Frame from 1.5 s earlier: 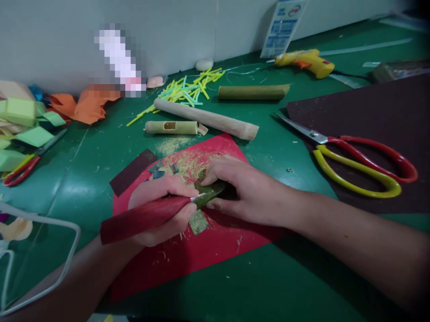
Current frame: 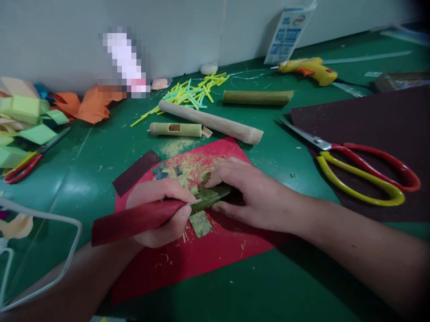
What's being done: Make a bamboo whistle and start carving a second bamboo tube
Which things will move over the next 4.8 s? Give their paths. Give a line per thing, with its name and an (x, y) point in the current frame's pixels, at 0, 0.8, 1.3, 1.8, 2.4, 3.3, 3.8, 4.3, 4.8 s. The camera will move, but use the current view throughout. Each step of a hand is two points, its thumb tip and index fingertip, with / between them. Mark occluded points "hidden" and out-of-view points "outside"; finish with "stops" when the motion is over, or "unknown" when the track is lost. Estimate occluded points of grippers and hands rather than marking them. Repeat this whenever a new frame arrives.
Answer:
red-handled carving knife: (146, 217) (142, 215) (143, 215) (138, 219) (142, 219) (137, 217) (136, 215) (136, 220) (138, 227)
left hand: (188, 205)/(195, 204) (183, 202)/(189, 202) (186, 203)/(193, 203) (184, 205)/(191, 205) (188, 207)/(191, 203) (161, 218)/(162, 204) (157, 214)/(135, 200) (151, 219)/(146, 210) (144, 231)/(166, 208)

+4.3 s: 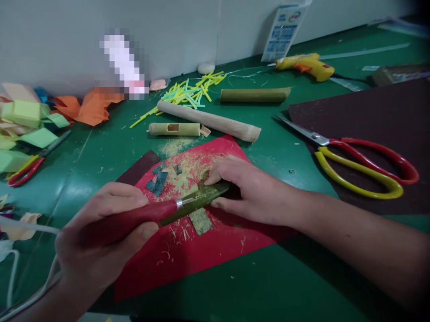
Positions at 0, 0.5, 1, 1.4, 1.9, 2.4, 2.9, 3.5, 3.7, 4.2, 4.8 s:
red-handled carving knife: (137, 217) (139, 225) (137, 236) (138, 237) (137, 235) (137, 235) (139, 185) (132, 139) (161, 117) (173, 155) (152, 189)
dark green bamboo tube: (200, 199) (200, 199) (200, 197) (200, 197) (200, 197) (199, 197) (195, 184) (192, 168) (210, 201) (219, 172) (200, 179)
left hand: (152, 217)/(147, 207) (145, 229)/(167, 206) (152, 230)/(177, 207) (156, 228)/(180, 207) (155, 228)/(180, 207) (156, 228)/(176, 207) (156, 190)/(150, 182) (158, 138)/(156, 141) (184, 127)/(189, 130) (200, 166)/(189, 165) (171, 201)/(161, 190)
right hand: (215, 200)/(212, 190) (214, 200)/(211, 190) (214, 200)/(210, 190) (214, 199)/(211, 188) (213, 200)/(210, 189) (213, 200)/(210, 189) (214, 189)/(213, 180) (208, 182)/(205, 173) (212, 182)/(209, 189) (225, 156)/(227, 157) (225, 169)/(228, 145)

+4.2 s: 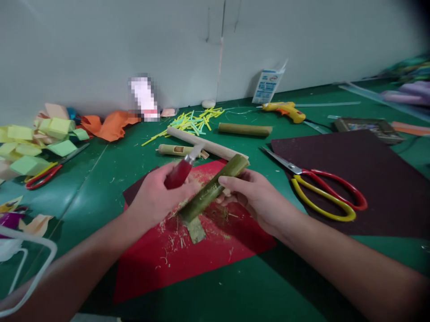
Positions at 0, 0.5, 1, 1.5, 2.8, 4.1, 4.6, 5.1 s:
red-handled carving knife: (179, 173) (158, 199) (162, 204) hidden (169, 186) stops
dark green bamboo tube: (214, 189) (198, 194) (195, 207) stops
left hand: (199, 183)/(190, 181) (174, 210)/(165, 201) (166, 209)/(172, 190) unknown
right hand: (218, 177)/(220, 178) (219, 186)/(221, 168) (208, 210)/(205, 201) stops

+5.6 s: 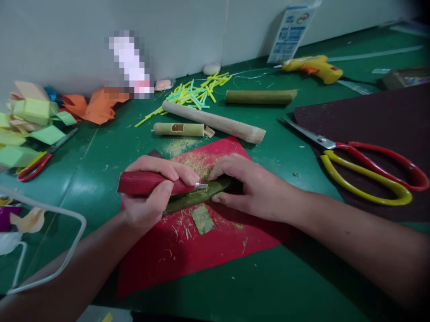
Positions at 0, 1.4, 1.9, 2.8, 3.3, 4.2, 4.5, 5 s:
red-handled carving knife: (160, 183) (155, 192) (148, 195) (135, 203) (147, 196) (154, 193) stops
left hand: (176, 182)/(182, 178) (183, 180)/(180, 195) (176, 178)/(178, 194) (151, 185)/(163, 200) (157, 181)/(172, 190) (173, 184)/(184, 186) stops

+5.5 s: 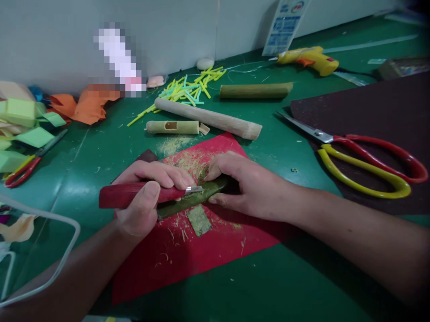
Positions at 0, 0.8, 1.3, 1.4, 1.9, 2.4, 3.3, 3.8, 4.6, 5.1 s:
red-handled carving knife: (144, 195) (143, 195) (136, 196) (133, 198) (124, 204) (123, 202) (145, 192) (145, 190) (132, 200) (127, 203)
left hand: (162, 182)/(175, 187) (173, 184)/(173, 195) (167, 181)/(166, 197) (166, 182)/(166, 197) (152, 186)/(154, 201) (136, 186)/(155, 196) (165, 180)/(177, 185) (167, 179)/(173, 185) (163, 182)/(169, 198) (148, 185)/(162, 200)

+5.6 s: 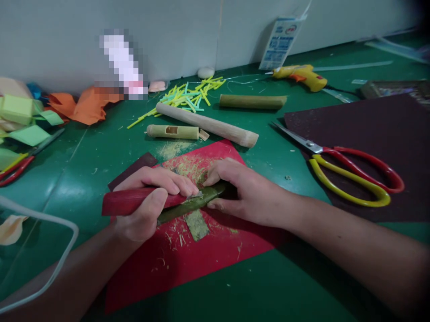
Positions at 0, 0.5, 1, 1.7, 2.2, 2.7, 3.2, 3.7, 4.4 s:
red-handled carving knife: (148, 199) (147, 198) (129, 197) (143, 175) (124, 196) (144, 190) (138, 193) (125, 199) (116, 191)
dark green bamboo tube: (195, 202) (194, 202) (193, 200) (189, 195) (191, 201) stops
left hand: (168, 190)/(180, 193) (174, 185)/(180, 195) (149, 182)/(162, 195) (149, 159)/(155, 172) (140, 177)/(160, 187) (160, 180)/(174, 184) (165, 177)/(172, 191) (144, 176)/(158, 195) (116, 169)/(146, 183)

